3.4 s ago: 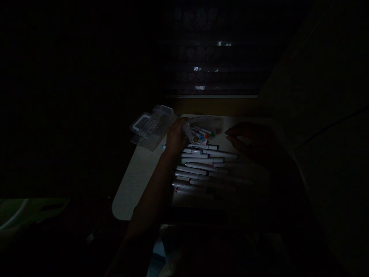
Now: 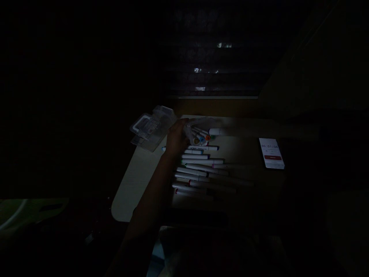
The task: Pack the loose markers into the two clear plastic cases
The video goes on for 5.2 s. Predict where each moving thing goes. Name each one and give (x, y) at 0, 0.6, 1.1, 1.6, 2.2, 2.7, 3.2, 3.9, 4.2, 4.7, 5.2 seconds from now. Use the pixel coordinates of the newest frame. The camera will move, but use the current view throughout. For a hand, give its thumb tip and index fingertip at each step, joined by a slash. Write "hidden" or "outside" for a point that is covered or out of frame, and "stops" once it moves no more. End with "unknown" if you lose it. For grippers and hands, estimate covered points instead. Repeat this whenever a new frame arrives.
white marker with indigo cap: hidden hidden (225, 129) (215, 133) (213, 133) (212, 133) (212, 133) (208, 131) stops

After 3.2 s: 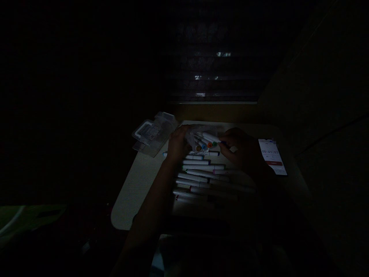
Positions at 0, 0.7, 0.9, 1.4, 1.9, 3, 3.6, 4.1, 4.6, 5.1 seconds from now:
white marker with blue cap: (205, 153) (205, 153) (205, 153) (205, 153) (212, 155) hidden hidden hidden (222, 144) (202, 139)
right hand: (220, 144)/(218, 144) (224, 143)/(222, 147) (225, 151)/(225, 151) (221, 155)/(221, 154) (226, 156)/(225, 155) unknown

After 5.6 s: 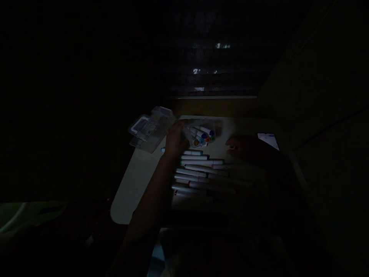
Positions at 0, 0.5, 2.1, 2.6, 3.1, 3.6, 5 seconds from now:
white marker with green cap: (202, 162) (202, 162) hidden hidden hidden (218, 135) (215, 138)
right hand: (228, 150)/(225, 146) (219, 158)/(217, 158) unknown

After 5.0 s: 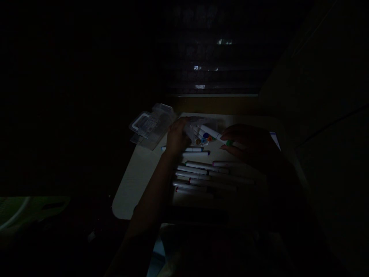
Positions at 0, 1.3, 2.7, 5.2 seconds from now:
white marker with green cap: (216, 135) (203, 132) (203, 132) hidden
right hand: (223, 143)/(219, 139) (222, 142)/(217, 137) (221, 164)/(218, 161) unknown

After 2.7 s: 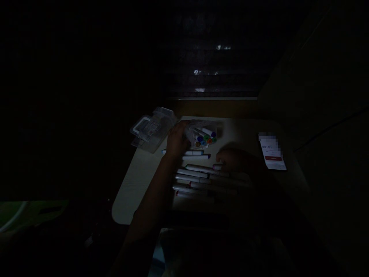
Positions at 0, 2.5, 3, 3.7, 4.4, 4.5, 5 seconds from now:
white marker with pink cap: (231, 168) hidden (216, 145) (215, 143) (208, 142) stops

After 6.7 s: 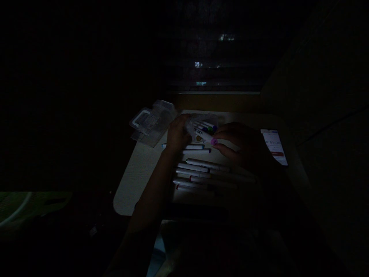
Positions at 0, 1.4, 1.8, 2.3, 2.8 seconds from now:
white marker with pink cap: (206, 136) (196, 131) stops
right hand: (215, 144)/(211, 140) (221, 138)/(216, 135) (225, 134)/(221, 133) (210, 152)/(208, 146) (212, 153)/(210, 152)

